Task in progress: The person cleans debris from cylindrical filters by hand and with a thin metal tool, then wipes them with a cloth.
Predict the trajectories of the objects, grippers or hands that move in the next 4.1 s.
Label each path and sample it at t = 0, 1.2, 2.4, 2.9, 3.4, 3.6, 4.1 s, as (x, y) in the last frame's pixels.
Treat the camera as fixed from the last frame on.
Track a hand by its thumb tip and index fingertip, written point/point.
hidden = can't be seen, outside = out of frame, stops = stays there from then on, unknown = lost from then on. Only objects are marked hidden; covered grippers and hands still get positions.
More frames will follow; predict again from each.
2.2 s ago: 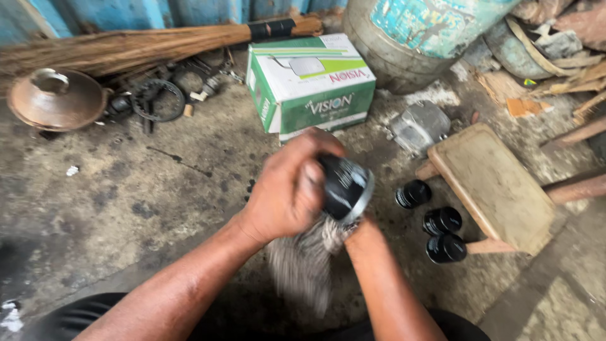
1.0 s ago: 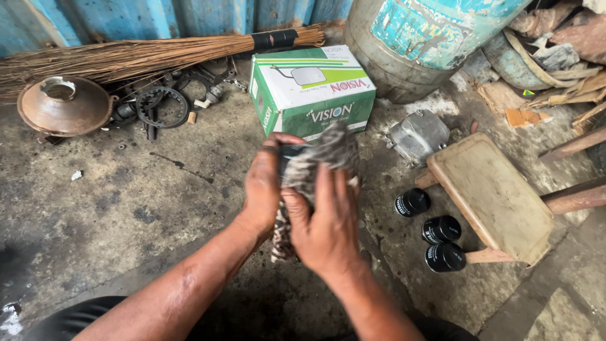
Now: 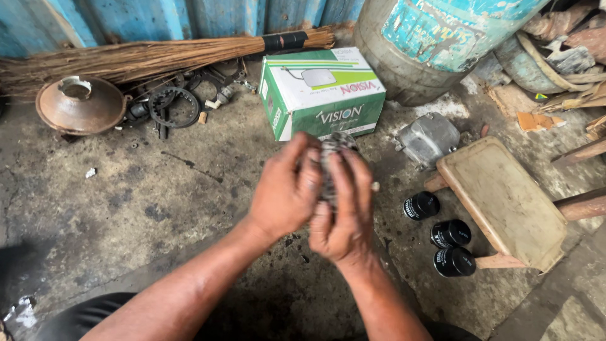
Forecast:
black cylindrical oil filter: (322, 170) (417, 147) (359, 195) (328, 226) (360, 165) (318, 173) (269, 160)
leopard-print cloth: (335, 161) (355, 191) (335, 180) (293, 236) (324, 239) (331, 234) (311, 201)
thin flat metal blade: (364, 233) (364, 233) (364, 233) (364, 233) (364, 233) (356, 235) (349, 236)
left hand: (312, 153)/(317, 148) (339, 194)/(340, 185) (355, 211)/(354, 166) (326, 199)/(338, 213) (347, 250)/(370, 202) (312, 163)/(325, 160) (232, 143)/(263, 133)
right hand: (325, 199)/(334, 156) (466, 139)/(425, 128) (376, 157)/(344, 158) (353, 256)/(341, 194) (355, 170)/(381, 149) (398, 171)/(375, 187) (356, 238)/(360, 234)

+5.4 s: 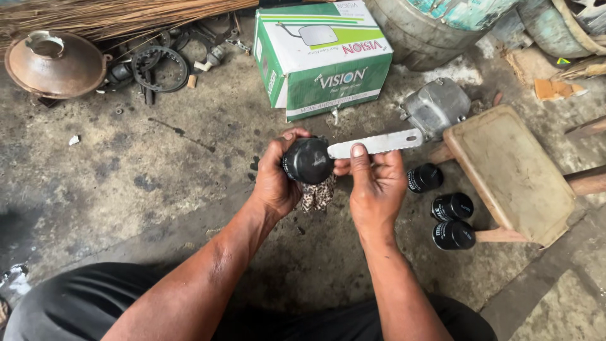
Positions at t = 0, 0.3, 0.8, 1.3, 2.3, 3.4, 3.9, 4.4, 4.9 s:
black cylindrical oil filter: (308, 160) (297, 152) (293, 152) (293, 151) (295, 156) (296, 157) (289, 157) (301, 153) (281, 140)
leopard-print cloth: (317, 193) (306, 184) (301, 186) (301, 185) (301, 190) (300, 191) (294, 193) (313, 183) (293, 175)
thin flat metal blade: (376, 144) (357, 134) (345, 133) (344, 135) (342, 132) (346, 127) (318, 138) (382, 130) (368, 131)
left hand: (287, 134)/(303, 133) (281, 132)/(292, 128) (278, 128)/(289, 127) (276, 130)/(288, 126) (284, 132)/(296, 131) (282, 133)/(294, 133) (284, 131)/(295, 131) (283, 127)/(298, 124) (260, 122)/(279, 115)
right hand: (358, 147)/(358, 148) (339, 139)/(337, 138) (328, 141)/(327, 141) (325, 146)/(324, 146) (320, 145)/(321, 143) (324, 142)/(326, 135) (306, 150)/(305, 143) (359, 138)/(361, 136) (304, 164)/(307, 151)

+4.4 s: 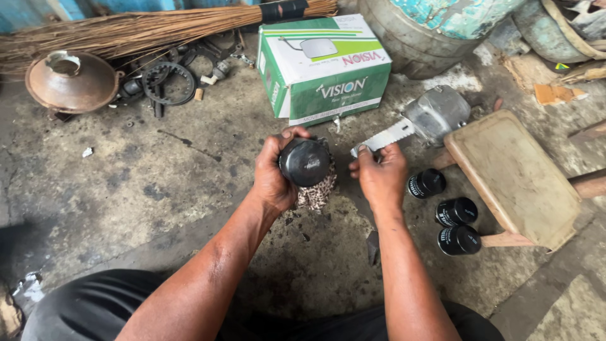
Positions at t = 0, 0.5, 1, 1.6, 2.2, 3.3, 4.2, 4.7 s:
black cylindrical oil filter: (305, 161) (285, 149) (297, 159) (291, 157) (295, 158) (297, 134) (298, 143) (287, 143)
leopard-print cloth: (316, 190) (296, 183) (308, 192) (301, 193) (303, 194) (318, 176) (316, 181) (310, 182)
thin flat metal blade: (383, 138) (369, 139) (351, 141) (334, 147) (344, 143) (351, 182) (326, 222) (333, 212)
left hand: (287, 136)/(302, 134) (265, 132)/(283, 125) (279, 136)/(296, 133) (278, 138)/(292, 133) (276, 138)/(291, 135) (267, 122)/(295, 115) (262, 110)/(304, 121) (244, 113)/(303, 122)
right hand: (361, 147)/(363, 144) (308, 172)/(310, 159) (332, 150)/(327, 149) (318, 157)/(317, 156) (327, 149)/(323, 151) (351, 200)/(352, 198) (358, 165)/(357, 158) (329, 201)/(331, 208)

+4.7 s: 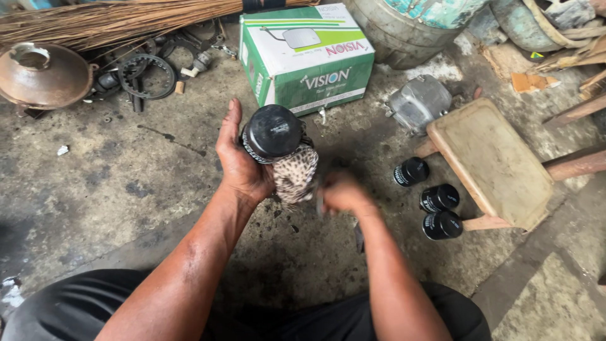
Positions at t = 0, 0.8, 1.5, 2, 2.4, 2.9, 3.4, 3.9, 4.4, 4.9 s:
black cylindrical oil filter: (271, 134) (252, 131) (230, 117) (241, 121) (214, 124) (240, 118) (286, 149) (283, 145) (280, 149) (278, 147)
leopard-print cloth: (295, 171) (284, 168) (262, 149) (264, 157) (245, 153) (271, 155) (287, 187) (285, 184) stops
thin flat metal blade: (321, 202) (344, 136) (316, 151) (292, 180) (274, 182) (304, 150) (347, 122) (348, 120) (341, 124) (333, 128)
left hand: (225, 103)/(286, 111) (220, 112)/(263, 106) (184, 118)/(225, 100) (196, 119)/(237, 106) (161, 121)/(177, 106) (195, 109)/(235, 95) (251, 111)/(287, 114) (248, 114)/(281, 113) (249, 116)/(278, 118) (249, 118)/(278, 119)
right hand: (317, 191)/(319, 199) (343, 136)/(331, 144) (333, 147)/(330, 151) (284, 170)/(277, 164) (250, 213)/(238, 188) (296, 149)/(293, 144) (328, 130)/(330, 127) (323, 129)/(326, 128) (316, 134)/(318, 130) (310, 138)/(313, 136)

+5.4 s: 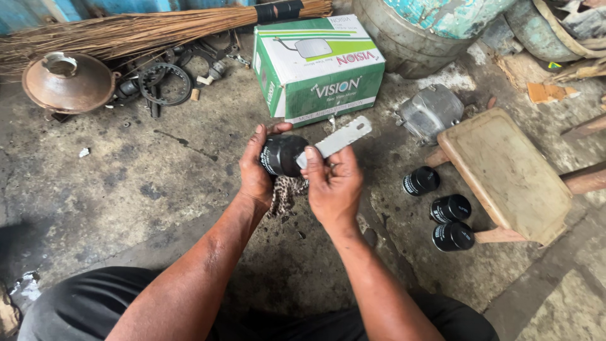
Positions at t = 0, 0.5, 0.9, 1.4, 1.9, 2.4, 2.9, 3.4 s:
thin flat metal blade: (334, 142) (324, 141) (360, 143) (342, 142) (335, 145) (337, 144) (338, 142) (332, 141)
right hand: (313, 149)/(318, 148) (308, 152)/(313, 154) (332, 146)/(337, 144) (318, 150)/(322, 149) (313, 154)/(317, 153) (314, 152)/(320, 152) (315, 149)/(316, 150) (311, 151)/(312, 152)

